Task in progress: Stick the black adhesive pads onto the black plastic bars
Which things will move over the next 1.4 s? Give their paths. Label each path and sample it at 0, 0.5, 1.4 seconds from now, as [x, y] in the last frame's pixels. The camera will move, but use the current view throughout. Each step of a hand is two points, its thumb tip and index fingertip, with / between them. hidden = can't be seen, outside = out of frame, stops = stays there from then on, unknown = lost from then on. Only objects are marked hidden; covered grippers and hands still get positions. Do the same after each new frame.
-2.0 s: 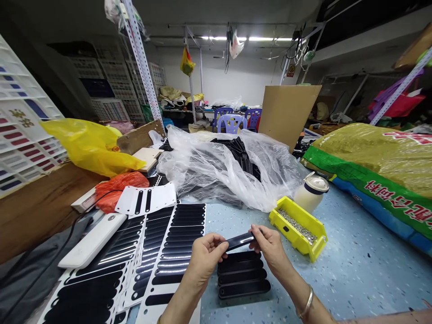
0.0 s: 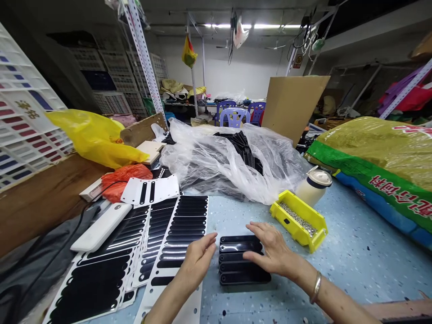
black bar with glossy pad: [238, 239] [231, 243] [251, 246]
bunch of black bars with glossy pads: [241, 265] [236, 269] [275, 251]
left hand: [216, 246]/[219, 235] [221, 287]/[221, 251] [244, 249]/[232, 227]
right hand: [245, 256]/[245, 230] [244, 307]/[231, 242] [290, 241]/[258, 234]

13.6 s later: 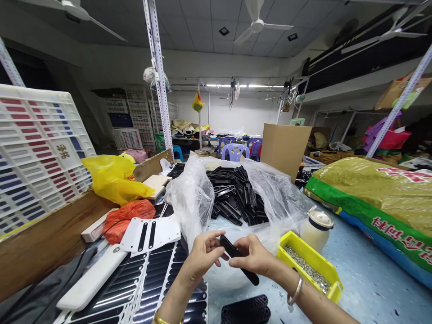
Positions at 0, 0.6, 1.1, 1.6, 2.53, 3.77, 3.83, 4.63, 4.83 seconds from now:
large clear plastic bag of black bars: [233, 214] [233, 214] [233, 214] [233, 214] [232, 197] stops
black lattice plastic bar: [244, 306] [244, 306] [244, 306] outside hidden [250, 318] stops
black lattice plastic bar: [239, 260] [245, 279] [242, 290] [246, 308] hidden [247, 305] stops
black lattice plastic bar: hidden hidden hidden hidden hidden [236, 262] [237, 265] [247, 292] [248, 294]
left hand: [229, 248]/[229, 233] [227, 285]/[225, 259] [221, 289]/[227, 284] outside/[231, 297] [223, 212]/[227, 214] [220, 267]/[228, 261] [219, 270]/[228, 260] [226, 292]/[238, 289] [228, 289]/[238, 291]
right hand: [228, 265]/[233, 263] [256, 284]/[256, 290] [253, 290]/[253, 294] [259, 314]/[254, 293] [226, 204]/[228, 202] [248, 279]/[246, 257] [250, 278]/[248, 258] [265, 290]/[259, 286] [268, 290]/[261, 287]

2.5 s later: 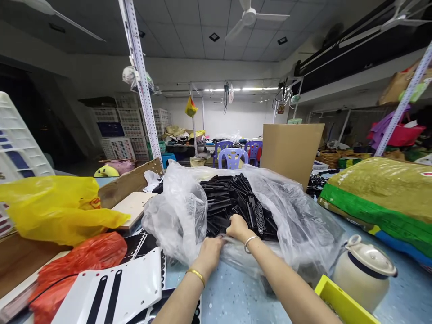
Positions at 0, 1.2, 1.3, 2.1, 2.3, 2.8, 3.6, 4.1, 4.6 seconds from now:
black lattice plastic bar: hidden [257, 306] [257, 306] [257, 306] [257, 306] [258, 305] outside outside outside
left hand: [223, 243]/[229, 245] outside outside outside outside outside outside outside outside
right hand: [227, 229]/[229, 225] outside outside outside outside outside outside outside outside

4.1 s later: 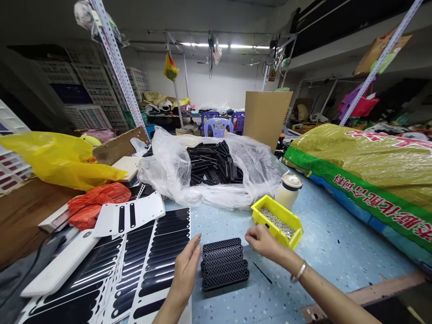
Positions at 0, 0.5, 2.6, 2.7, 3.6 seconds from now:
right hand: [247, 239]/[248, 249] [245, 245]/[241, 251] [279, 237]/[280, 237] [277, 237]/[278, 236] [274, 234]/[271, 230]

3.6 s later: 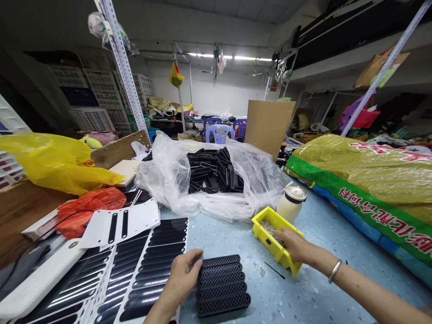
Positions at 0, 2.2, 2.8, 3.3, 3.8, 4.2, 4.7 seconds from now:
handful of small metal nuts: hidden hidden hidden [277, 237] [262, 228] [217, 274] [218, 276]
right hand: [276, 250]/[274, 245] [279, 251]/[278, 246] [277, 251]/[274, 244] [278, 245]/[281, 246] [259, 233]/[260, 232] [219, 279]/[213, 277] [227, 262]/[223, 264]

